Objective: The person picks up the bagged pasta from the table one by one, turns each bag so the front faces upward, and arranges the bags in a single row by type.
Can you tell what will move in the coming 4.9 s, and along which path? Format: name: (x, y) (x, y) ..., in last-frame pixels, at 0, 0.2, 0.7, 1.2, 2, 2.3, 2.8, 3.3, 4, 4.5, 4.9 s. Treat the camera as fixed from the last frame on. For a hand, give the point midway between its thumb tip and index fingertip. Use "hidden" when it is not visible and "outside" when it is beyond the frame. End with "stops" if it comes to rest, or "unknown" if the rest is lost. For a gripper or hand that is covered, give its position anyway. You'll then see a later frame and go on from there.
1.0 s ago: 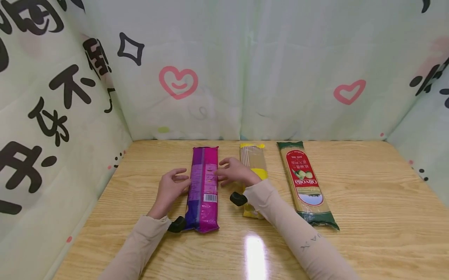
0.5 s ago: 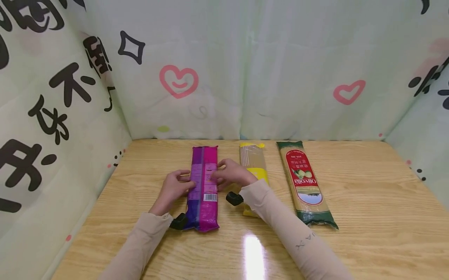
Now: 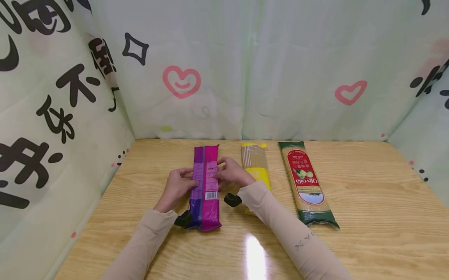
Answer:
purple bag of spaghetti: (206, 185) (207, 184) (208, 179) (206, 175) (206, 170) (209, 170) (209, 170) (212, 170) (208, 169) stops
left hand: (203, 176) (205, 174) (210, 167) (212, 166) (207, 163) (209, 162) (209, 163) (214, 163) (209, 165) (214, 168) (208, 167)
right hand: (221, 169) (221, 167) (219, 160) (215, 154) (220, 151) stops

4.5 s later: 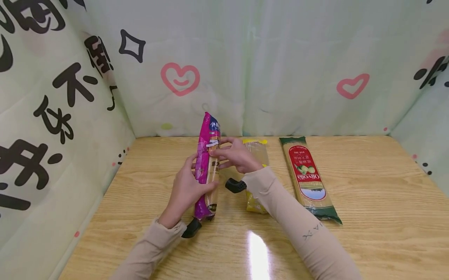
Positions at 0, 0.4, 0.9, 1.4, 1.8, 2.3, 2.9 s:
purple bag of spaghetti: (208, 166) (205, 165) (206, 166) (209, 167) (210, 168) (210, 171) (208, 176)
right hand: (220, 147) (220, 149) (222, 150) (224, 148) (223, 148) (223, 152) (222, 157)

